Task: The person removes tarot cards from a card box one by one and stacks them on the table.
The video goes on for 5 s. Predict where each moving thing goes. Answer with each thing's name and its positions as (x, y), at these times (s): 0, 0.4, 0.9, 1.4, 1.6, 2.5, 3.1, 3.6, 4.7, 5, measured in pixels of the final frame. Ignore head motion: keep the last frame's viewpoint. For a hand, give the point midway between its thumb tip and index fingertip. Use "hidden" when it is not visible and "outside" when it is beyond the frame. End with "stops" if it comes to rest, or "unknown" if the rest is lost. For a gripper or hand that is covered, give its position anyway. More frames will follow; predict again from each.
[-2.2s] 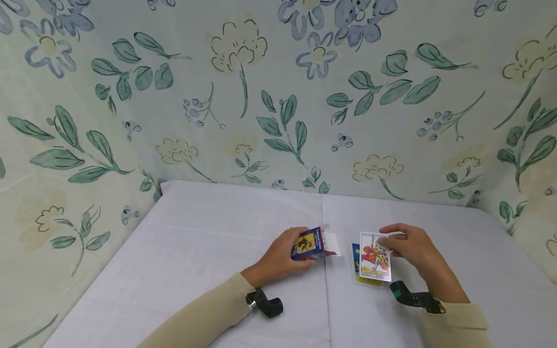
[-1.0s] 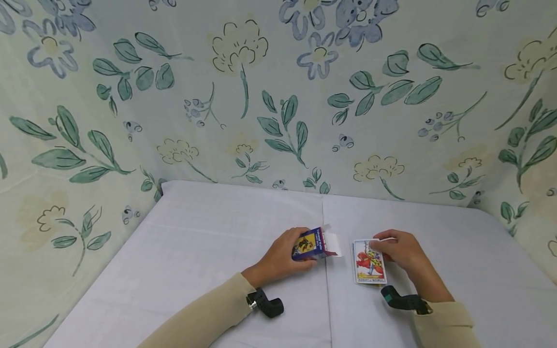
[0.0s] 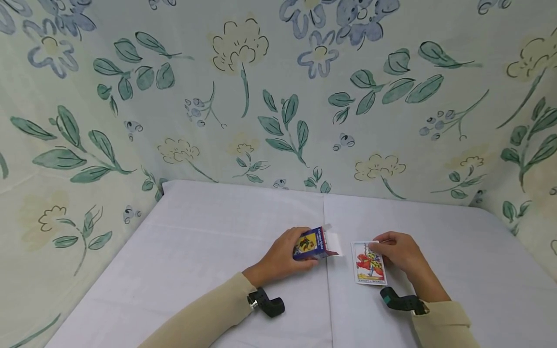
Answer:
tarot card with knight on red horse: (369, 263) (369, 264) (370, 264) (370, 264) (371, 264) (369, 269) (370, 277) stops
right hand: (379, 246) (379, 248) (379, 249) (379, 250) (379, 250) (379, 247) (368, 235) (355, 234) (336, 239) (335, 241)

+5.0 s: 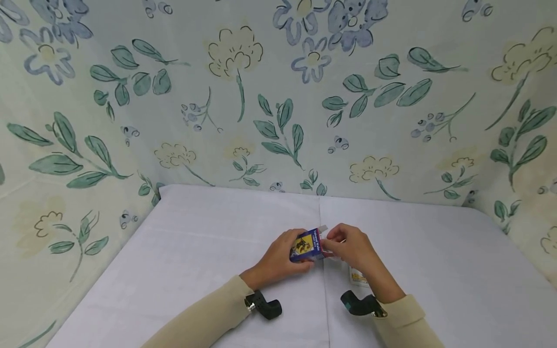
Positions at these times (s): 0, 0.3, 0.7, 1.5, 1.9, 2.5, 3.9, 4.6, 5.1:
tarot card with red-robed figure: hidden hidden hidden (325, 240) (327, 242) (330, 243) (339, 237) (349, 236) (356, 236)
right hand: (330, 241) (330, 242) (330, 244) (331, 244) (336, 242) (340, 239) (358, 230) (371, 224) (376, 219)

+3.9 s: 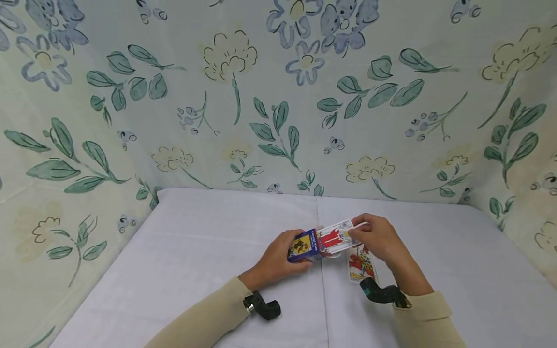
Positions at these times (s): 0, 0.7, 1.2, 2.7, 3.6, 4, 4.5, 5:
tarot card with red-robed figure: (336, 237) (346, 235) (353, 235) (373, 250) (366, 257) (364, 258) (361, 260) (359, 262)
right hand: (354, 229) (367, 223) (372, 218) (381, 229) (376, 239) (373, 241) (371, 244) (369, 246)

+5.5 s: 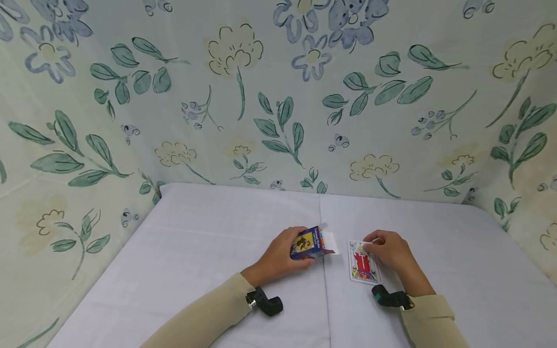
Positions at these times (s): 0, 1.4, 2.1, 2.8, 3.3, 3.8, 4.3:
right hand: (372, 247) (358, 231) (338, 232) (331, 240) (330, 241) (331, 242) (334, 240)

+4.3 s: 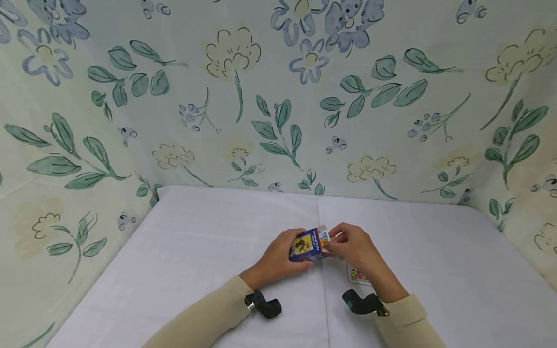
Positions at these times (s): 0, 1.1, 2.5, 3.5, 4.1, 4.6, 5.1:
tarot card with yellow-robed figure: (324, 240) (329, 240) (342, 235) (353, 240) (360, 244) (362, 245) (364, 249)
right hand: (332, 241) (345, 234) (365, 223) (371, 220) (370, 220) (372, 221) (372, 227)

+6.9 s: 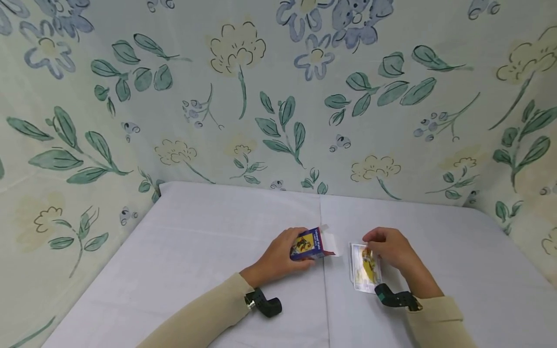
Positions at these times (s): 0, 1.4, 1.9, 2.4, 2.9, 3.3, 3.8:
tarot card with yellow-robed figure: (367, 269) (366, 285) stops
right hand: (371, 243) (370, 260) (366, 266) (367, 268) stops

